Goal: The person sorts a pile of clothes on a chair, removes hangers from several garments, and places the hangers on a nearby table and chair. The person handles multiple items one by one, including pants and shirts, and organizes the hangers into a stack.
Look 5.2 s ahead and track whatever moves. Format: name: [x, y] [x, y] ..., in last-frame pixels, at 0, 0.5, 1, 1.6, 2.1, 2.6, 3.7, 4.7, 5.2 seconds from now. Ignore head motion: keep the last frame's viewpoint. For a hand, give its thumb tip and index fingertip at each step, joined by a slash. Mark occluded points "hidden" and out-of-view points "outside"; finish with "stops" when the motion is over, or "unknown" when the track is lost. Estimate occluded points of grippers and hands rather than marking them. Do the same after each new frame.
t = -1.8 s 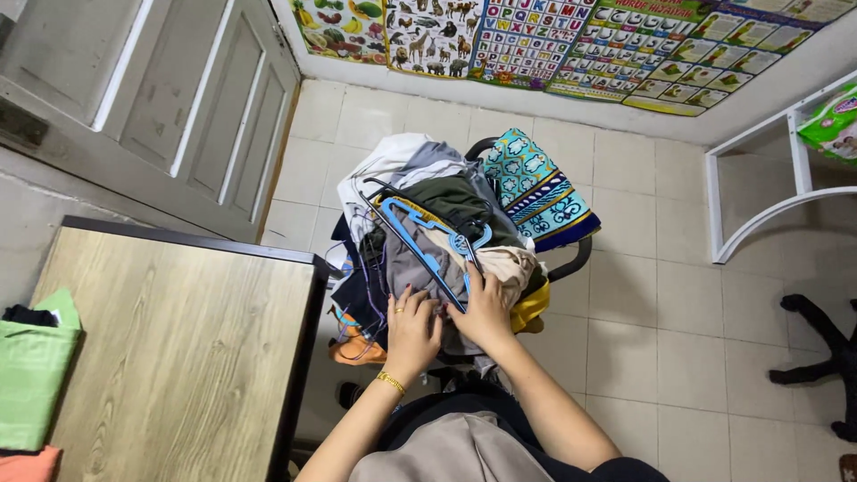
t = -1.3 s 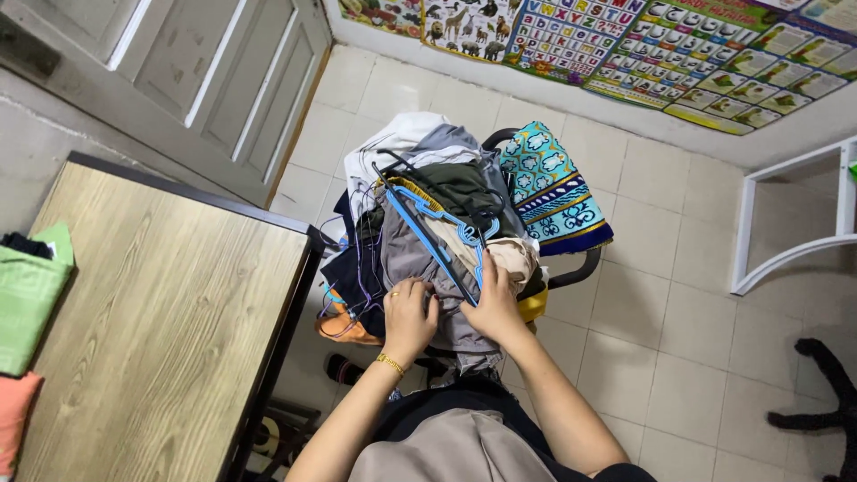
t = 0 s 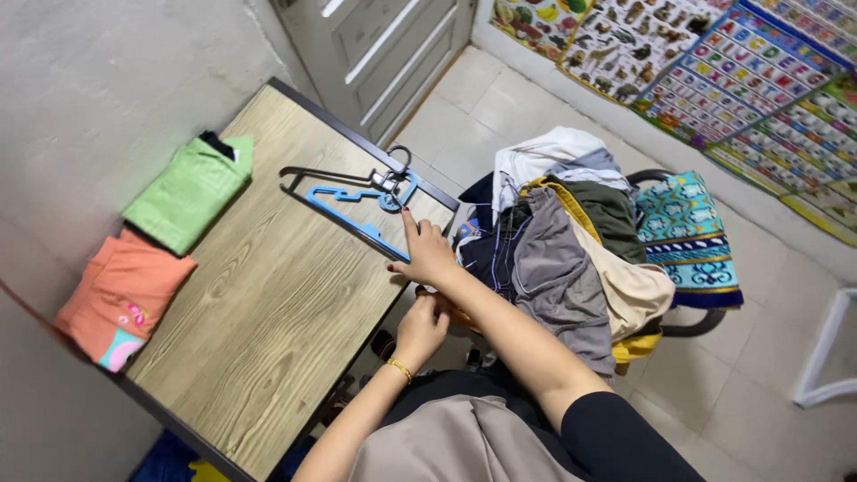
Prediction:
gray underwear: [556, 274] [556, 274] [556, 274] [556, 274] [569, 269] [603, 258] [611, 363] [625, 363] [578, 361]
dark wire hanger: hidden [506, 272] [512, 268] [515, 265] [515, 267] [684, 265] [650, 347] [667, 357] [618, 363]
pink clothespin: hidden hidden hidden hidden hidden [609, 280] [555, 309] [371, 174] [371, 174]
left hand: [445, 315]/[440, 307] [456, 300]/[454, 300] [463, 287]/[460, 295] [484, 303]/[467, 290] [476, 301]/[462, 278] [456, 298]/[445, 280] [586, 347]/[580, 332] [593, 348]/[583, 339] [566, 342]/[539, 331]
right hand: [389, 266]/[406, 210] [506, 305]/[508, 294] [520, 310]/[521, 297] [520, 305]/[521, 292] [526, 301]/[527, 298] [691, 250]/[681, 261] [623, 310]/[616, 306] [645, 306]/[634, 306] [586, 317]/[580, 317]

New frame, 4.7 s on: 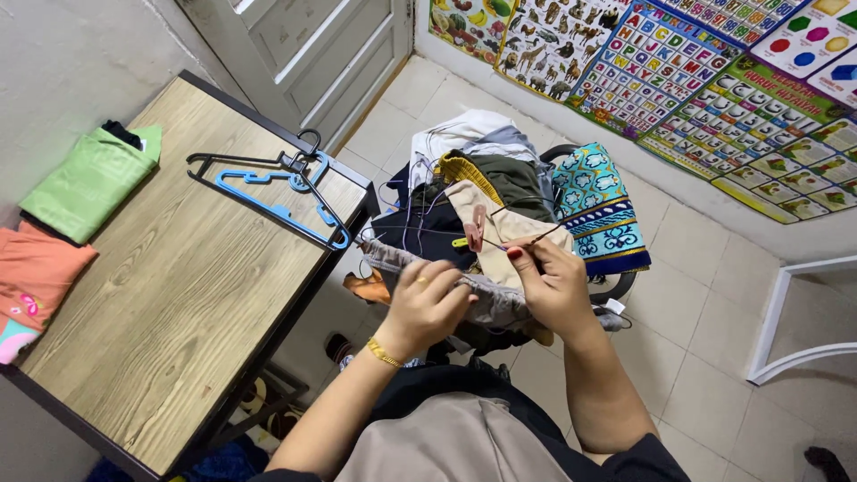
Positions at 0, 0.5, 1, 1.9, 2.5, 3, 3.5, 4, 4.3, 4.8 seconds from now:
gray underwear: [489, 297] [469, 308] [329, 325] [201, 298] [174, 299] stops
dark wire hanger: [493, 268] [461, 282] [338, 239] [287, 192] [274, 195] stops
beige underwear: [516, 234] [516, 234] [516, 234] [516, 234] [516, 234] [504, 240] [491, 188] [457, 210] [443, 207] [429, 207]
purple wire hanger: [426, 221] [426, 221] [426, 221] [426, 221] [384, 193] [392, 203] [399, 94] [338, 97] [297, 79] [310, 78]
yellow clothespin: [462, 242] [462, 242] [462, 242] [462, 242] [462, 242] [462, 242] [462, 242] [460, 238] [449, 239] [447, 251]
left hand: [476, 295]/[469, 290] [464, 300]/[442, 293] [212, 346]/[223, 349] [199, 231]/[166, 221] [384, 260]/[377, 257] [375, 246]/[372, 245] [418, 245]/[417, 237] [455, 238]/[450, 267] [455, 238]/[448, 266] [435, 262]/[443, 268]
right hand: [512, 245]/[504, 246] [463, 262]/[458, 264] [390, 184]/[388, 201] [345, 170]/[351, 165] [432, 287]/[434, 274] [439, 292]/[438, 286] [512, 238]/[512, 238] [481, 252]/[481, 253] [465, 253]/[463, 254] [484, 230]/[480, 236]

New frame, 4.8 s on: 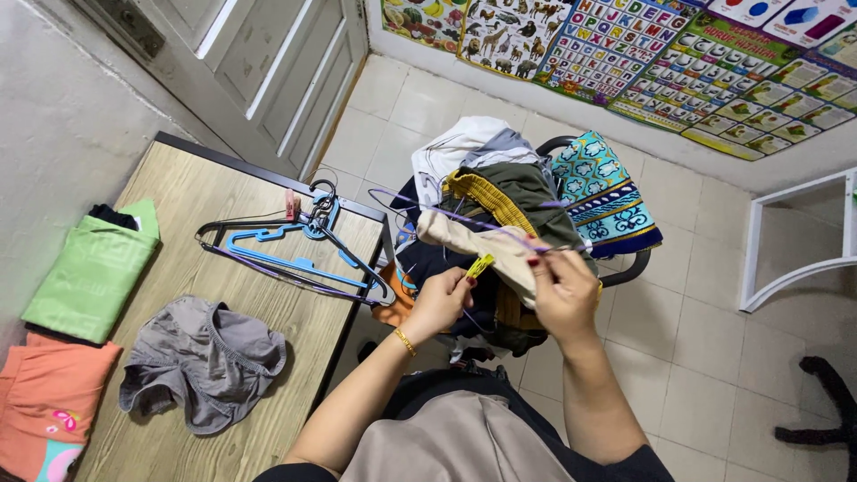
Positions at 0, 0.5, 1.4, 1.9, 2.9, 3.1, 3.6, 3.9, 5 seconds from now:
beige underwear: [489, 250] [493, 254] [483, 261] [476, 254] [210, 372] [64, 444] [153, 379] [161, 367] [161, 367]
purple wire hanger: [475, 225] [490, 230] [474, 244] [471, 211] [304, 246] [287, 253] [285, 244] [278, 244] [278, 244]
yellow clothespin: [478, 266] [416, 224] [408, 220] [198, 253] stops
left hand: [469, 279]/[476, 283] [405, 243]/[415, 242] [402, 236]/[411, 233] [435, 246]/[433, 244] [166, 462]/[135, 411] outside [206, 333]/[154, 335] [253, 290]/[237, 281] [438, 277]/[436, 272]
right hand: [532, 253]/[527, 258] [542, 254]/[535, 251] [534, 267]/[524, 266] [533, 244]/[523, 233] [380, 204]/[378, 210] [345, 204]/[341, 207] [330, 199]/[336, 195] [381, 218]/[381, 209] [510, 276]/[506, 261]

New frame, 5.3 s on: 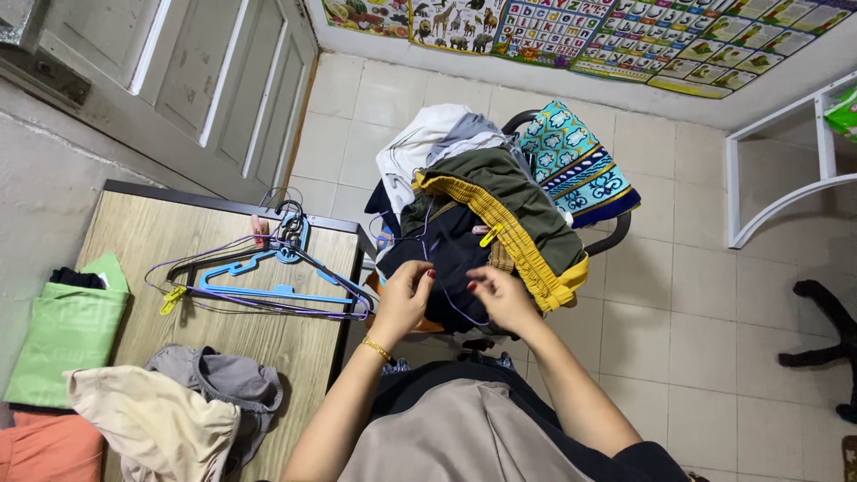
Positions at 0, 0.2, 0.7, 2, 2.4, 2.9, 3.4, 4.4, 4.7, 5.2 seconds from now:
yellow clothespin: [490, 236] [490, 236] [513, 241] [430, 235] [433, 232] [343, 270] [206, 312] stops
thin dark purple wire hanger: hidden [491, 226] [512, 229] [492, 247] [493, 250] [383, 253] [261, 272] [256, 283] [256, 283] hidden
olive shorts with yellow waistband: [516, 214] [512, 210] [513, 208] [492, 237] [492, 237] [492, 237] [492, 237] [487, 241] [502, 229] [562, 228]
left hand: [432, 271]/[434, 267] [443, 266]/[442, 262] [511, 254]/[508, 249] [421, 247]/[426, 245] [427, 245]/[429, 241] [349, 266]/[349, 288] [237, 334]/[253, 336] [337, 290]/[344, 291] [407, 284]/[410, 284] [453, 301]/[446, 305]
right hand: [471, 284]/[468, 274] [513, 247]/[509, 241] [539, 255]/[529, 245] [544, 237]/[534, 240] [546, 241]/[535, 244] [433, 243]/[424, 246] [292, 219]/[296, 225] [436, 244]/[442, 217] [493, 247]/[492, 232] [606, 206]/[617, 187]

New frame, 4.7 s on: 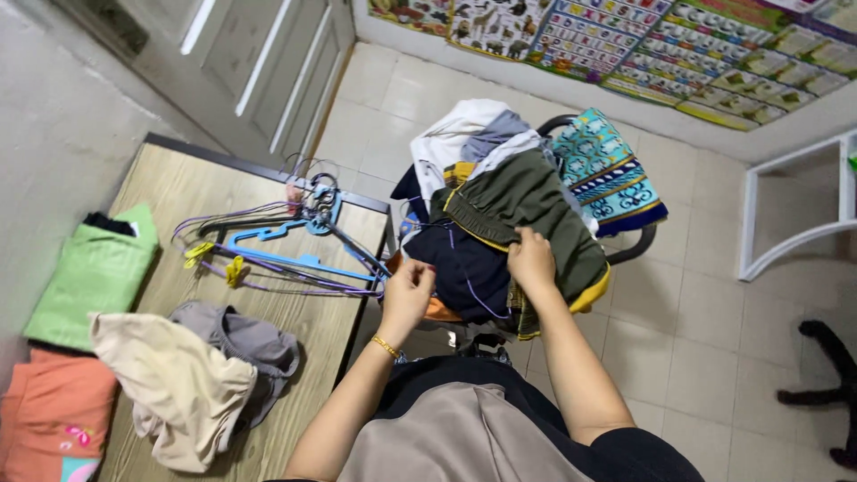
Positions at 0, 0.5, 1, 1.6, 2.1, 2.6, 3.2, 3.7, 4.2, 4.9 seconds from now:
olive shorts with yellow waistband: [533, 225] [599, 224] [600, 211] [552, 262] [543, 253] [546, 270] stops
navy shorts with brown waistband: [466, 270] [482, 253] [483, 239] [486, 248] [474, 251] [469, 250] [472, 260] [482, 264] [485, 257] [504, 253]
light purple wire hanger: [469, 274] [464, 245] [470, 219] [496, 201] [471, 190] [476, 194] [486, 208] [498, 216] [492, 203] [521, 218]
pink clothespin: hidden [462, 217] [462, 217] [462, 217] [462, 217] [462, 217] [460, 224] [473, 232] [503, 238] hidden
left hand: [430, 270]/[433, 271] [470, 294]/[462, 298] [460, 267]/[470, 270] [428, 257]/[422, 271] [389, 256]/[387, 274] [399, 259]/[394, 276] [408, 269]/[401, 286] [417, 262]/[408, 280] [412, 258]/[407, 275] [439, 271]/[434, 286]
right hand: [515, 245]/[516, 231] [641, 211]/[655, 194] [647, 196]/[658, 182] [501, 256]/[520, 240] [552, 212]/[557, 198] [500, 233]/[505, 236] [466, 238]/[460, 224] [471, 234]/[461, 212] [502, 239]/[497, 221] [529, 230]/[520, 221]

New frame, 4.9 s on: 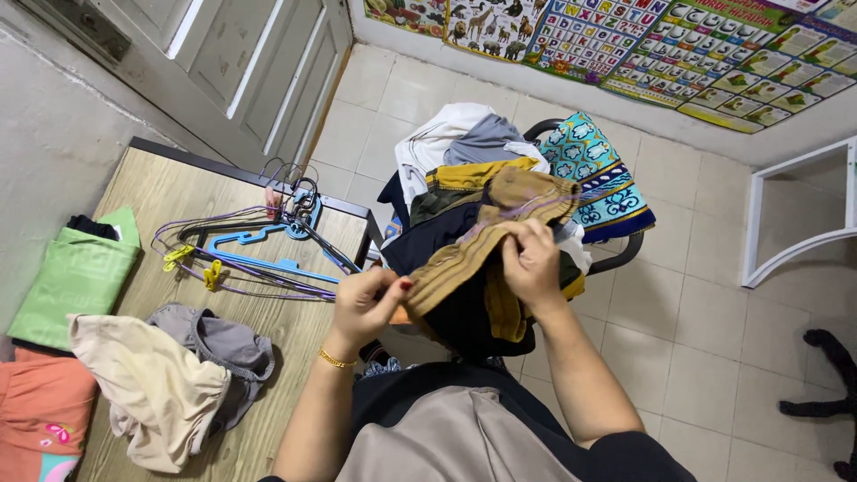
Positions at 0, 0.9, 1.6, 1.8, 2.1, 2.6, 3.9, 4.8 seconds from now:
navy shorts with brown waistband: [475, 261] [463, 244] [432, 252] [432, 252] [432, 252] [432, 252] [432, 252] [470, 253]
light purple wire hanger: [489, 228] [481, 199] [470, 231] [432, 229] [338, 229] [191, 203] [256, 252] [256, 252]
left hand: [407, 279]/[402, 294] [405, 258]/[407, 274] [377, 274]/[381, 290] [338, 285]/[345, 299] [280, 323]/[291, 329] [369, 338]/[345, 317] [309, 282]/[299, 274] [457, 250]/[443, 248]
right hand: [507, 237]/[497, 228] [501, 259]/[503, 237] [476, 258]/[471, 250] [435, 263]/[437, 257] [355, 270]/[342, 226] [275, 214]/[268, 196] [432, 262]/[446, 225] [533, 275]/[545, 234]

